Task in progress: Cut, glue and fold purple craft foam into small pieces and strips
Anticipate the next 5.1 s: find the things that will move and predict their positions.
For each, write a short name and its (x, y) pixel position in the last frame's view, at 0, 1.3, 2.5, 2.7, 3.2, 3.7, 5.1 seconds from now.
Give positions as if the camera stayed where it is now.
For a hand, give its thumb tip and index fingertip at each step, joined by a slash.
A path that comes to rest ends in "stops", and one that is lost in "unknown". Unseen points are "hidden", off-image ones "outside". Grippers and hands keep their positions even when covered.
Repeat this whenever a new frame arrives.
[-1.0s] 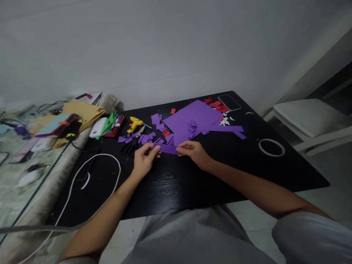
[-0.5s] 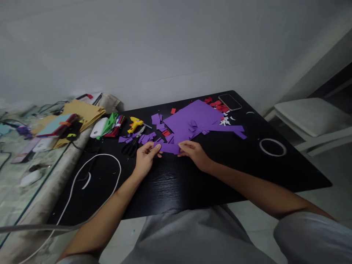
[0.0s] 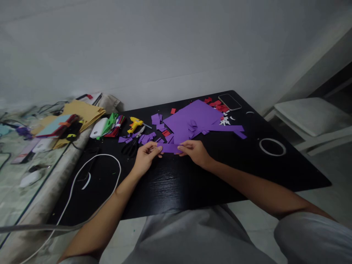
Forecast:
purple foam strip: (170, 148) (168, 166) (175, 177) (174, 176) (177, 173) (177, 176) (177, 170)
left hand: (163, 147)/(161, 149) (170, 157)/(168, 158) (172, 164)/(170, 165) (169, 163)/(169, 164) (171, 161)/(170, 162) (170, 163)/(170, 163) (169, 157)/(167, 159)
right hand: (176, 148)/(177, 148) (173, 156)/(175, 157) (176, 162)/(176, 163) (177, 160)/(177, 161) (172, 161)/(174, 162) (173, 162)/(173, 163) (173, 157)/(176, 158)

